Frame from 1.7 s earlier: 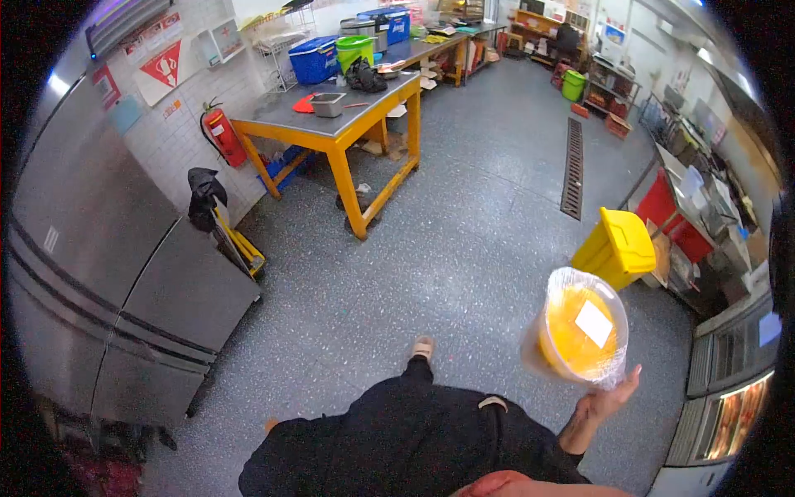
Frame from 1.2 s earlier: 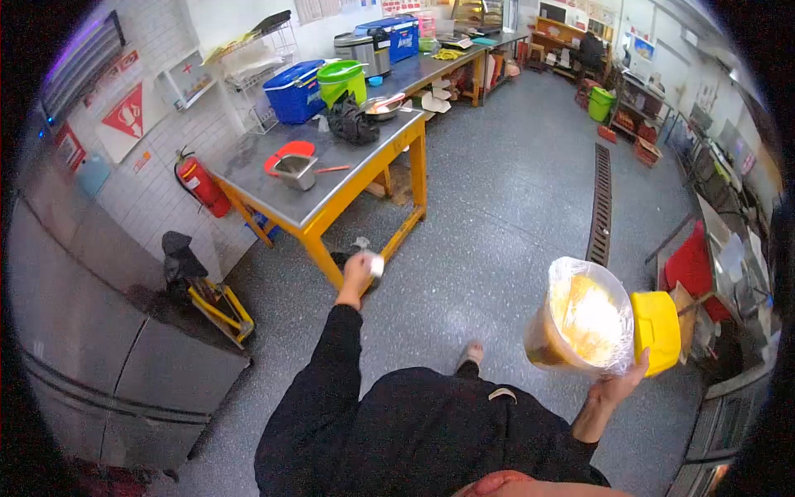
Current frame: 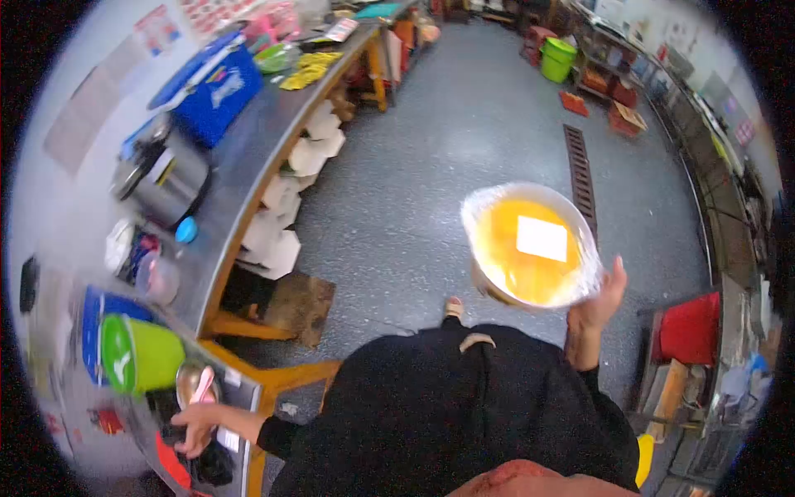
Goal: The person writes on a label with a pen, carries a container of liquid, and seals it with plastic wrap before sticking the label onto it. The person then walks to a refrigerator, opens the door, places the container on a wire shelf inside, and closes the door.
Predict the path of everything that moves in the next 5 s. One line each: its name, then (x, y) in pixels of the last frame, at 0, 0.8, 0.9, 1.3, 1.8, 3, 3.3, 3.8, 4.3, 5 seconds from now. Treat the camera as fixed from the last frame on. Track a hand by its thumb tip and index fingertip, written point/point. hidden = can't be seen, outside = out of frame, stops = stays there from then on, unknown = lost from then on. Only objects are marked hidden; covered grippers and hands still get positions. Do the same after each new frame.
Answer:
plastic-wrapped jug of orange liquid with label: (530, 248) (501, 26) (504, 25) (501, 1) outside outside outside outside outside outside
left hand: (173, 418)/(179, 442) (349, 22)/(343, 22) (400, 12)/(397, 9) (410, 57)/(406, 60) (423, 34)/(422, 37) outside outside outside outside outside
right hand: (615, 264)/(592, 254) (537, 28)/(531, 29) (538, 27)/(532, 28) (525, 3)/(522, 4) outside outside outside outside outside outside

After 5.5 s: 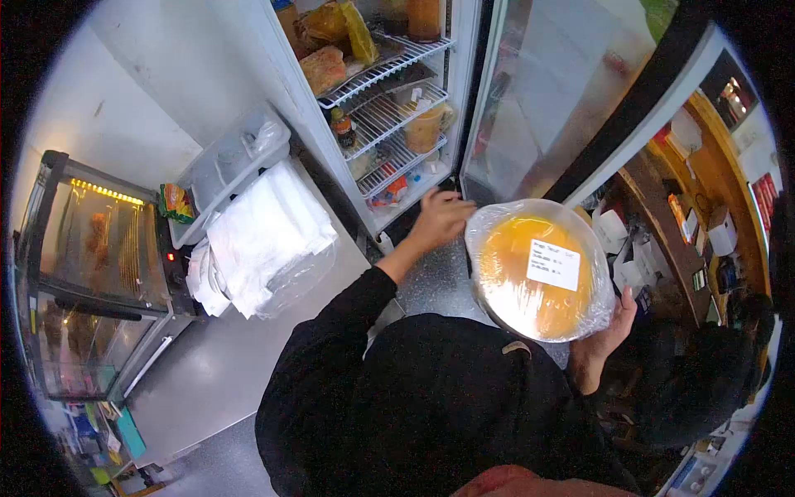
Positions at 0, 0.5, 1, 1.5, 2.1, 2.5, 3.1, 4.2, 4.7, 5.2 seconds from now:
plastic-wrapped jug of orange liquid with label: (539, 271) (453, 172) (448, 118) (455, 116) (443, 93) (440, 86) (437, 84) (422, 76) (409, 68) (394, 62)
shallow metal tray with white label: (404, 89) (404, 89) (399, 88) (386, 97) (368, 107) (369, 103) hidden hidden hidden hidden
left hand: (462, 223)/(471, 211) (393, 130)/(392, 131) (391, 85)/(393, 90) (379, 104)/(374, 106) (359, 109)/(360, 112) (378, 108)/(367, 108) (375, 78)/(372, 77) stops
right hand: (627, 294)/(599, 273) (538, 175)/(525, 172) (514, 119)/(499, 120) (510, 125)/(498, 125) (489, 98)/(481, 98) (483, 89)/(477, 88) (479, 88)/(476, 87) (454, 70)/(449, 71) (435, 69)/(432, 72) (417, 65)/(419, 64)

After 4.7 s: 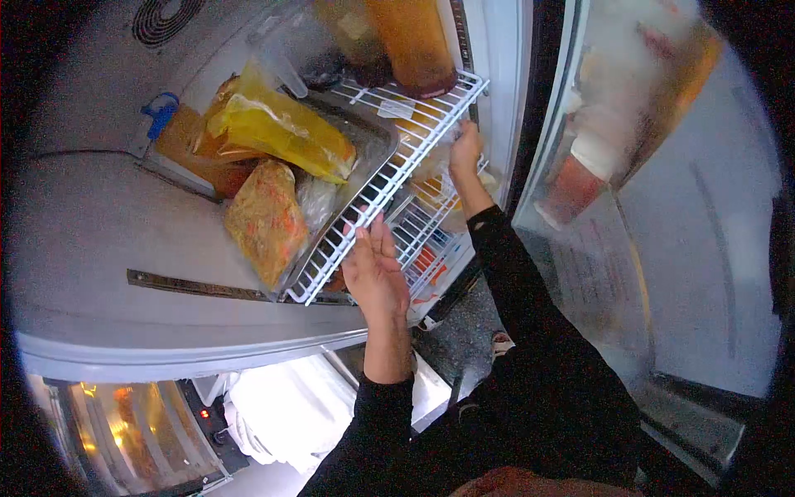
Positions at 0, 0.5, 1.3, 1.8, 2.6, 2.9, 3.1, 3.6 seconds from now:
plastic-wrapped jug of orange liquid with label: (416, 128) (392, 119) hidden hidden hidden hidden hidden hidden
glass refrigerator door: (652, 230) (652, 230) (652, 230) (652, 230) (683, 204) (660, 216) (611, 229) (455, 190)
left hand: (354, 233)/(363, 216) (354, 233)/(358, 219) (358, 235)/(358, 221) (389, 342)/(394, 316) (363, 454)/(367, 438) (355, 470)/(359, 457) (357, 477)/(358, 462) (350, 492)/(337, 469)
right hand: (459, 122)/(454, 126) (427, 116)/(429, 113) (433, 138)/(441, 129) (478, 430)/(500, 417) (714, 458)/(728, 399) (667, 480)/(684, 429) outside/(628, 486) (342, 486)/(387, 444)

